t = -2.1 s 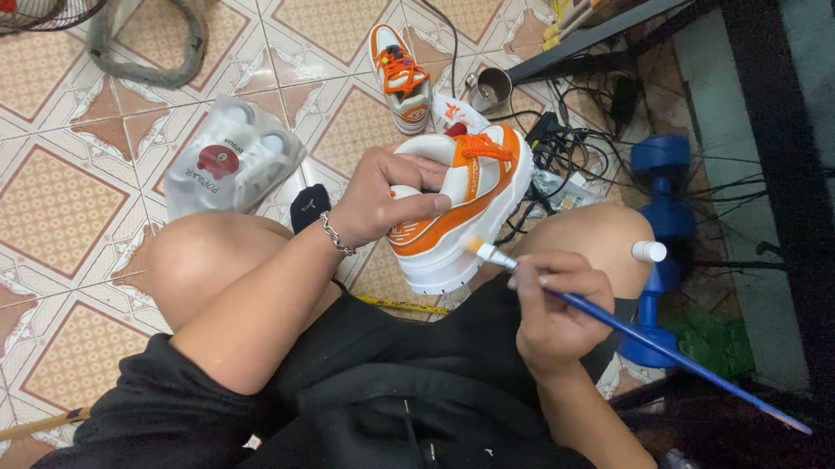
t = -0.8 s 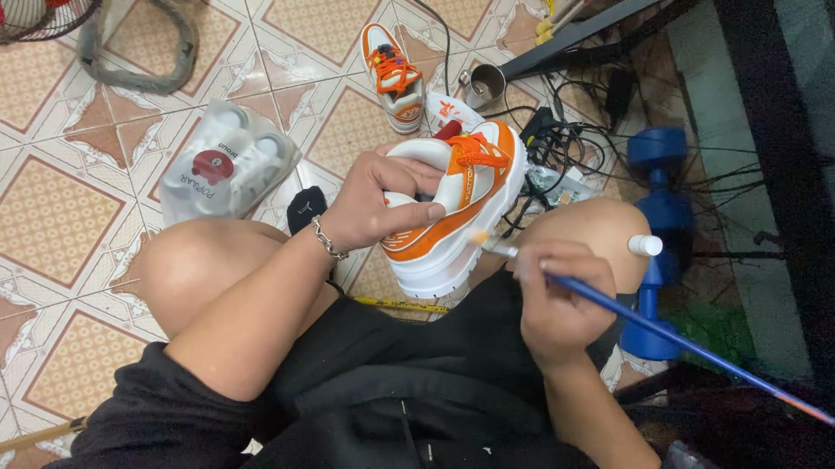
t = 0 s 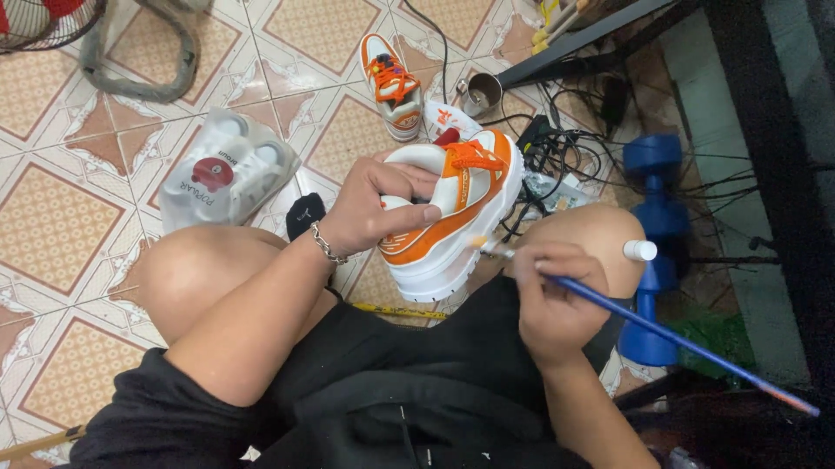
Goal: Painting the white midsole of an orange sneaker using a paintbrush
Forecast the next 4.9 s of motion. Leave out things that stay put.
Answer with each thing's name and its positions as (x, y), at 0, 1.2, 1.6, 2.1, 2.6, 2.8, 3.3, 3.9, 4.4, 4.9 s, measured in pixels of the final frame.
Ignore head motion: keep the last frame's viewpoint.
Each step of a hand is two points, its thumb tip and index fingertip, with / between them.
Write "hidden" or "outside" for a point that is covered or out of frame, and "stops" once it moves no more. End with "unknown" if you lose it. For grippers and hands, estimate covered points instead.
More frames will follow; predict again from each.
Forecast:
orange and white sneaker: (453, 212) (452, 212) (453, 208) (427, 151) (416, 165) (416, 169) (413, 172) (408, 164) (399, 163) (411, 182)
blue-handled paintbrush: (646, 324) (621, 332) (639, 327) (596, 291) (481, 212) (480, 212) (476, 209) (571, 247) (492, 210) (492, 208)
left hand: (436, 218)/(402, 229) (433, 216)/(396, 229) (425, 202)/(386, 220) (363, 164)/(354, 183) (366, 170)/(330, 197) (373, 177)/(333, 203) (376, 176)/(333, 204) (383, 159)/(359, 192) (381, 143)/(382, 148) (378, 158)/(395, 170)
right hand: (519, 248)/(537, 273) (504, 251)/(524, 275) (532, 239)/(557, 266) (580, 252)/(580, 244) (446, 192)/(416, 194) (445, 195)/(420, 203) (441, 197)/(422, 212) (552, 175)/(575, 190) (475, 184)/(472, 167) (493, 174)/(455, 172)

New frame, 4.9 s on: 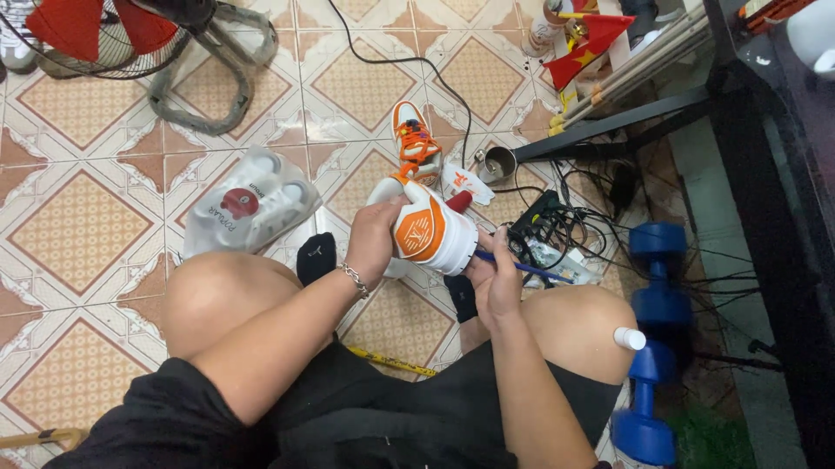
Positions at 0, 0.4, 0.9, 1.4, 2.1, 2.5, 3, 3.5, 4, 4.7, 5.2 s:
orange and white sneaker: (428, 228) (438, 233) (456, 238) (425, 219) (424, 208) (436, 238) (405, 236) (397, 237) (395, 236) (440, 244) (458, 248)
blue-handled paintbrush: (502, 262) (524, 267) (545, 275) (528, 298) (662, 348) (812, 427) (827, 443) (831, 460) (822, 457) (808, 454) (632, 396)
left hand: (401, 203)/(415, 216) (392, 234)/(414, 237) (445, 274)/(440, 276) (439, 271)/(436, 266) (418, 275)/(421, 261) (440, 304)/(449, 288) (464, 338)/(482, 321) (467, 336)/(492, 320) (467, 328)/(498, 311) (454, 285)/(490, 260) (419, 266)/(452, 230)
right hand: (506, 230)/(470, 224) (524, 235)/(489, 224) (547, 249)/(503, 223) (515, 317)/(475, 259) (653, 311)/(645, 306) (790, 390)/(799, 398) (725, 363)/(749, 362) (697, 358)/(715, 348) (693, 355)/(708, 346) (748, 401)/(775, 406) (521, 359)/(557, 356)

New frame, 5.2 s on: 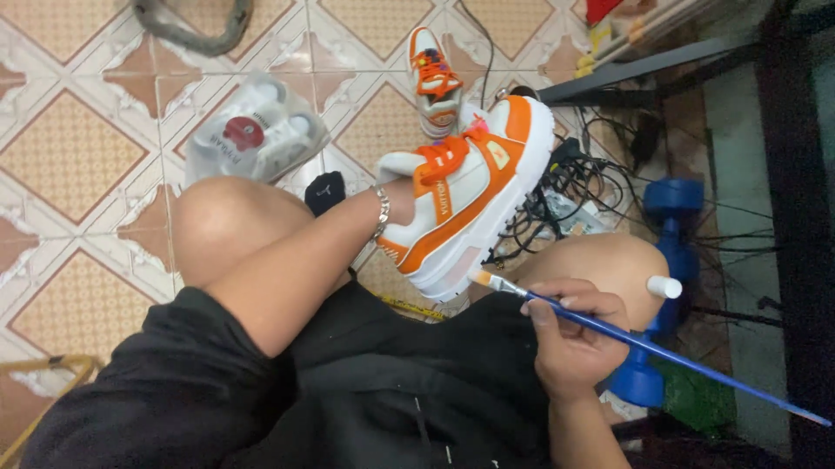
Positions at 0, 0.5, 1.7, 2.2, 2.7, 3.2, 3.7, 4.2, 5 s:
blue-handled paintbrush: (650, 347) (630, 362) (608, 371) (613, 359) (558, 373) (575, 369) (566, 379) (587, 363) (603, 373)
left hand: (428, 211)/(465, 176) (424, 203)/(451, 181) (422, 217)/(436, 193) (437, 210)/(447, 184) (450, 199)/(464, 169) (433, 196)/(467, 161) (435, 193)/(467, 159) (429, 203)/(460, 170) (426, 210)/(454, 174)
right hand: (535, 306)/(574, 304) (513, 302)/(541, 308) (498, 312)/(522, 321) (512, 275)/(529, 306) (488, 285)/(497, 315) (502, 287)/(518, 304) (485, 295)/(503, 311) (511, 292)/(529, 310) (504, 274)/(516, 305)

